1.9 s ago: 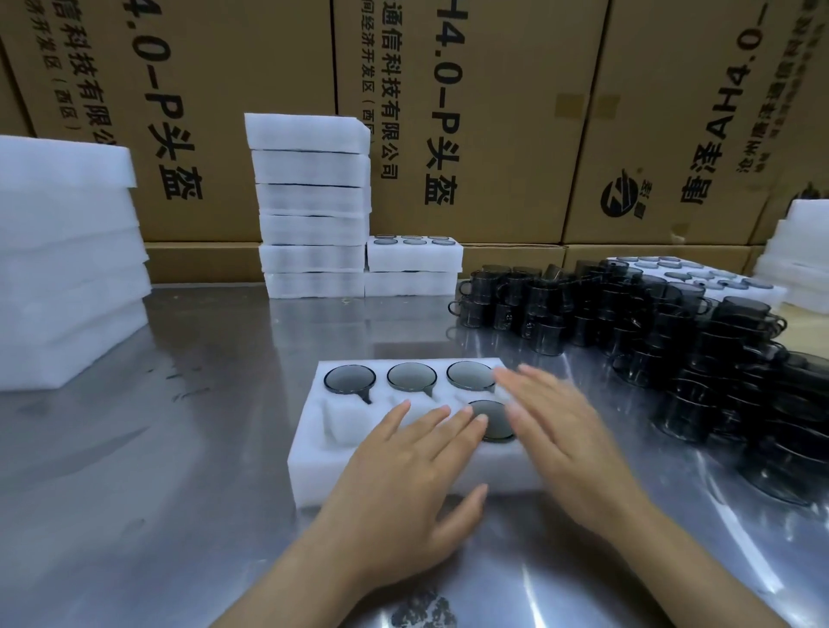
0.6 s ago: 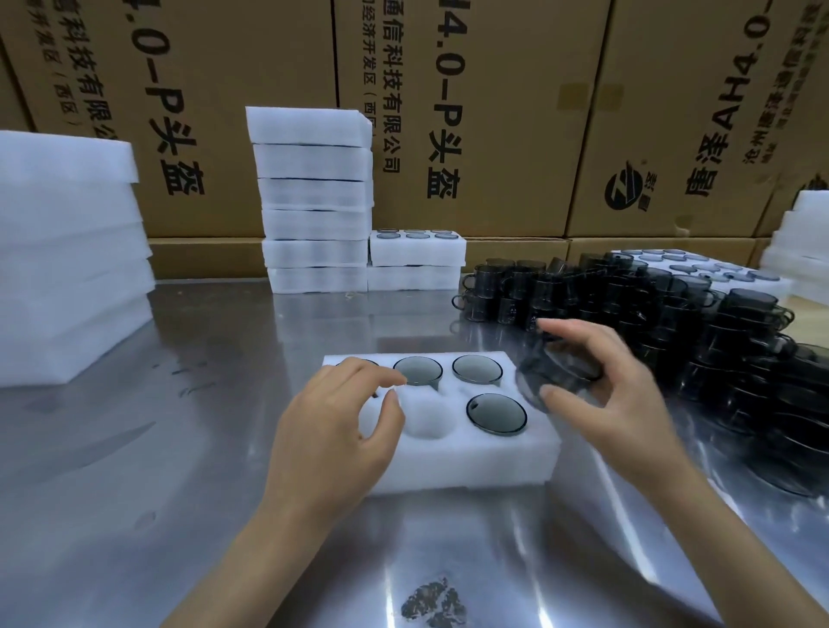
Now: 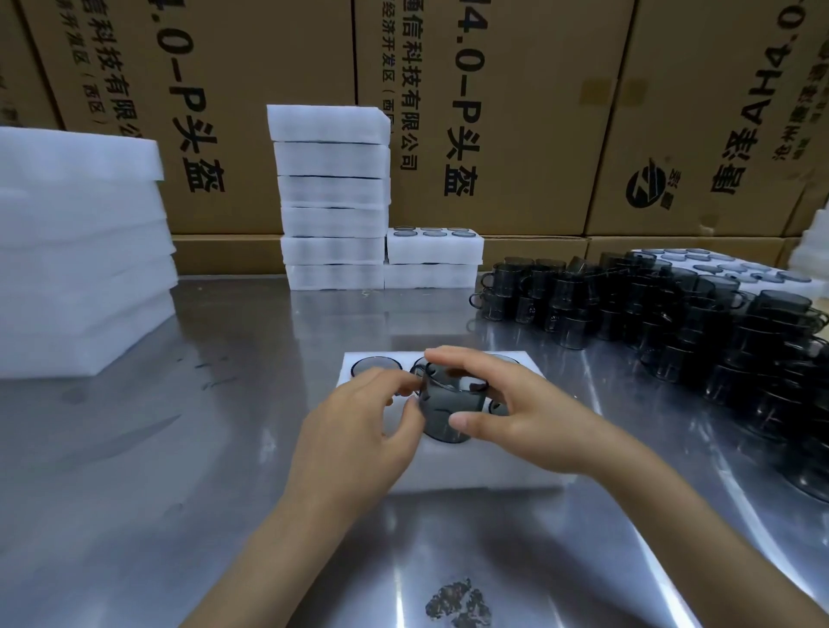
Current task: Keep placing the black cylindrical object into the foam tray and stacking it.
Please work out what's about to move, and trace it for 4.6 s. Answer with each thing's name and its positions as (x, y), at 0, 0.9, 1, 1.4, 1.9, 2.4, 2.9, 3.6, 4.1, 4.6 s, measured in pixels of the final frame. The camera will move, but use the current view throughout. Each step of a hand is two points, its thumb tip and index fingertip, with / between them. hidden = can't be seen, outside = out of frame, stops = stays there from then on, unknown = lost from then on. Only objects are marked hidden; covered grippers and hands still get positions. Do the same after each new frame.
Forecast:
smoky black glass cup: (451, 401) (447, 417) stops
smoky black glass cup: hidden hidden hidden hidden (669, 324) (663, 327) (529, 304) (394, 371) (386, 392) (366, 406)
left hand: (413, 397)/(426, 382) (430, 426)/(427, 443) (430, 433)/(429, 439) (371, 379)/(403, 364) (379, 380)/(413, 374) (381, 377)/(414, 379) (388, 377)/(408, 363) (399, 405)/(385, 374) (396, 463)/(361, 355) (388, 453)/(368, 367)
right hand: (449, 416)/(422, 351) (435, 450)/(426, 383) (432, 450)/(424, 382) (604, 344)/(610, 318) (650, 337)/(661, 305) (670, 335)/(672, 314) (533, 297)/(527, 290) (370, 387)/(377, 347) (367, 398)/(374, 341) (335, 434)/(345, 358)

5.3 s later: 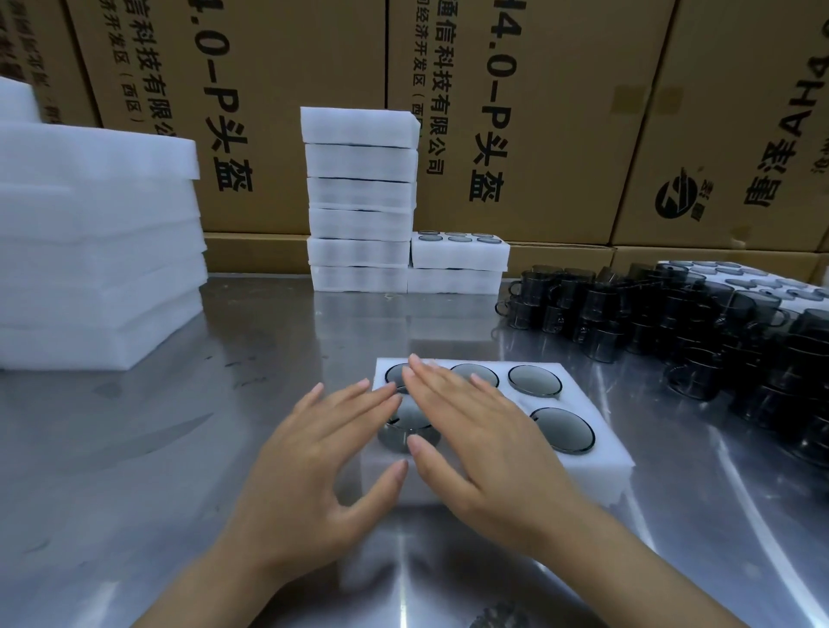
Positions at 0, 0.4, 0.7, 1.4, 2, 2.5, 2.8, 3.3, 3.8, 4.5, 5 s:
white six-hole foam tray: (499, 430) (499, 430) (499, 430) (479, 316) (471, 204) (471, 201) (463, 217) (461, 217) (458, 217) (465, 219) (465, 219)
smoky black glass cup: (483, 425) (483, 425) (483, 425) (475, 322) (476, 198) (471, 192) (461, 208) (462, 210) (459, 210) (454, 195) hidden
smoky black glass cup: (408, 425) (407, 432) (409, 427) (408, 318) (433, 195) (438, 191) (430, 208) (432, 209) (428, 208) (427, 194) hidden
left hand: (401, 460)/(405, 396) (400, 462)/(409, 419) (371, 426)/(339, 380) (405, 315)/(402, 306) (394, 310)/(404, 302) (410, 313)/(415, 315) (409, 318)/(416, 310) (413, 317)/(418, 308) (409, 326)/(416, 310) (396, 311)/(409, 307) (430, 398)/(444, 399)
right hand: (412, 438)/(395, 366) (400, 458)/(386, 394) (567, 377)/(581, 355) (549, 332)/(526, 336) (501, 205)/(499, 217) (487, 191)/(490, 208) (479, 204)/(481, 223) (450, 233)/(463, 244) (430, 229)/(431, 238) (446, 326)/(434, 325) (430, 409)/(421, 410)

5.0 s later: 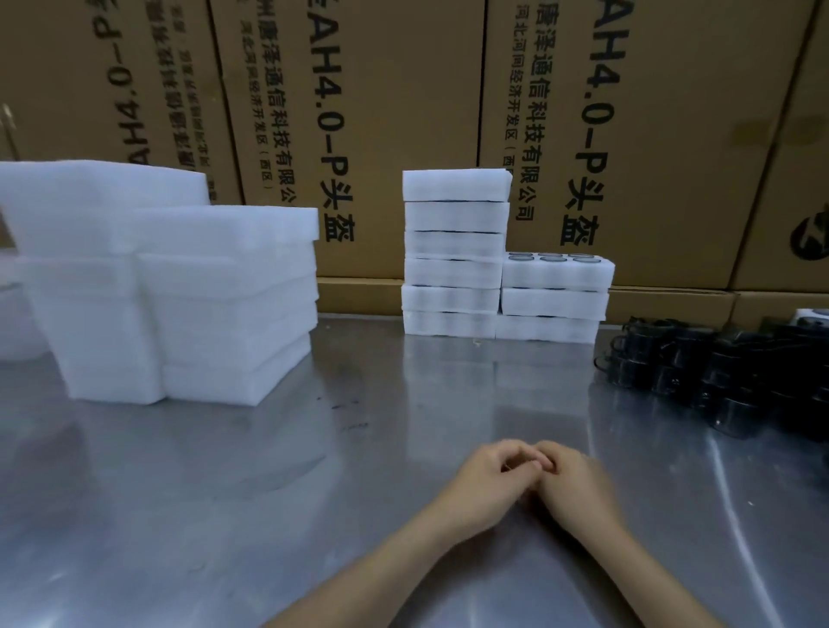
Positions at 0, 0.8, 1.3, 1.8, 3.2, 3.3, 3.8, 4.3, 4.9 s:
white six-hole foam tray: (227, 228) (242, 224) (456, 302) (621, 523) stops
smoky black glass cup: outside outside outside outside (820, 467) (794, 465) (758, 455) (529, 421) (522, 429)
left hand: (535, 466)/(549, 468) (247, 243)/(226, 216) (420, 358)/(418, 331) (435, 431)/(444, 407) (489, 426)/(489, 417) (484, 425)/(488, 418) (491, 424)/(493, 415) stops
right hand: (531, 475)/(522, 475) (517, 467)/(508, 472) (587, 428)/(570, 422) (684, 429)/(655, 415) (795, 454)/(812, 460) (764, 458)/(783, 471) (719, 462)/(753, 419) (497, 433)/(528, 385) (489, 444)/(519, 390)

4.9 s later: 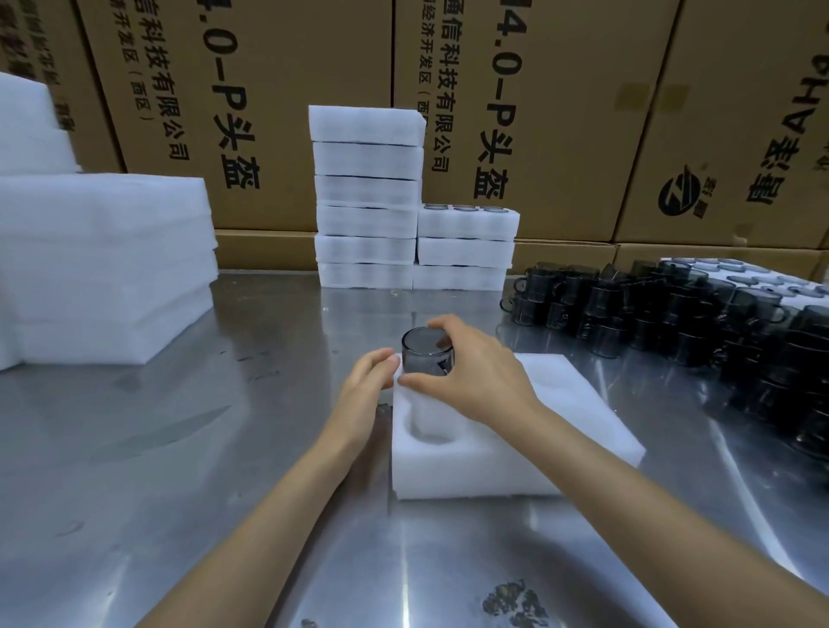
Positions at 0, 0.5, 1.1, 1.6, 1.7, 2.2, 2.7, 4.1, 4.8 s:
smoky black glass cup: (605, 339) (605, 339) (605, 339) (605, 339) (605, 339) (609, 338) (608, 361) (546, 332) (495, 358)
left hand: (395, 354)/(404, 350) (414, 367)/(425, 327) (415, 376)/(442, 369) (372, 356)/(377, 345) (376, 358)/(382, 351) (383, 358)/(401, 364) (384, 357)/(406, 360) (386, 355)/(409, 358) (406, 346)/(415, 335)
right hand: (396, 372)/(425, 322) (450, 355)/(434, 327) (452, 378)/(427, 363) (576, 327)/(566, 316) (596, 340)/(598, 321) (598, 343)/(609, 322) (577, 354)/(614, 364) (539, 326)/(556, 287) (481, 361)/(476, 333)

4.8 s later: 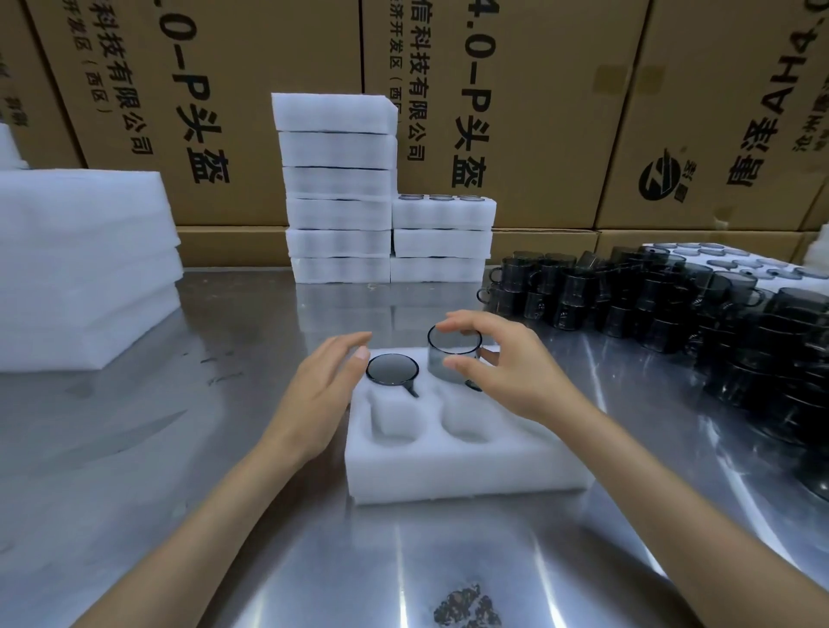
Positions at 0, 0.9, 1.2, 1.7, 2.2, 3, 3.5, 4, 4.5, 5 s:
smoky black glass cup: (586, 265) (586, 265) (586, 265) (586, 271) (576, 282) (476, 331) (476, 350) (517, 329) (519, 345) (538, 326)
left hand: (363, 343)/(376, 331) (445, 371)/(471, 369) (402, 348)/(422, 329) (343, 342)/(367, 338) (350, 342)/(372, 341) (392, 330)/(387, 298) (488, 383)/(499, 313) (523, 352)/(512, 287) (491, 354)/(498, 302) (459, 341)/(484, 294)
right hand: (444, 356)/(437, 327) (469, 356)/(439, 359) (490, 328)/(466, 329) (564, 291)/(585, 263) (576, 288)/(582, 290) (481, 342)/(487, 308) (492, 346)/(471, 305) (516, 325)/(515, 292) (512, 334)/(519, 313) (536, 313)/(544, 294)

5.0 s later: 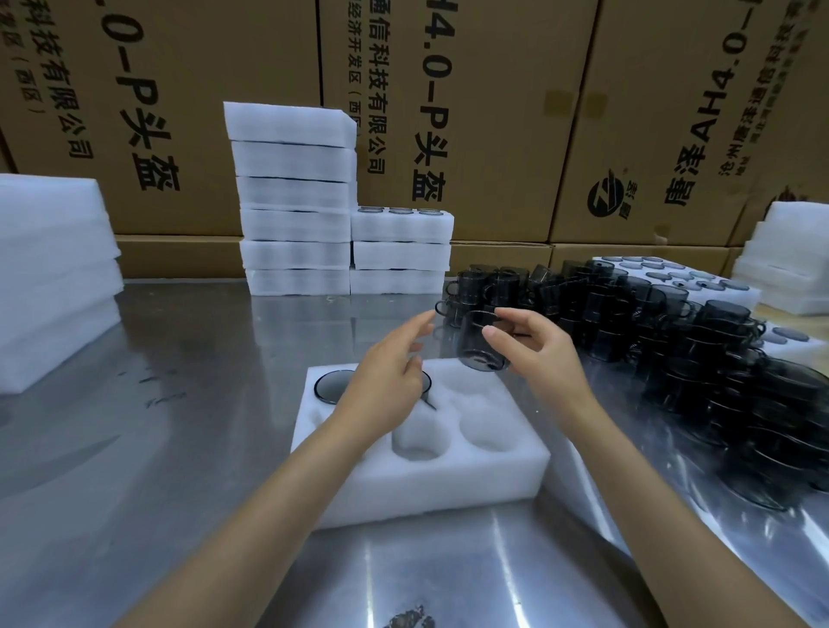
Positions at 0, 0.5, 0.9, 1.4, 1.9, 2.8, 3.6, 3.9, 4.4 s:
smoky black glass cup: (484, 341) (467, 367) (466, 368) (470, 376) (465, 381) stops
smoky black glass cup: hidden hidden hidden hidden hidden (683, 340) (388, 349) (348, 373) (333, 425)
left hand: (411, 355)/(435, 308) (417, 368)/(455, 343) (417, 371)/(457, 345) (445, 385)/(474, 347) (457, 398)/(474, 376) (287, 364)/(315, 357) (336, 343)/(349, 332) (357, 340)/(346, 322) (299, 407)/(329, 395)
right hand: (485, 327)/(493, 308) (468, 362)/(465, 333) (468, 365)/(463, 329) (494, 372)/(466, 335) (492, 384)/(460, 361) (658, 354)/(682, 332) (411, 367)/(395, 353) (371, 390)/(368, 374) (348, 434)/(333, 367)

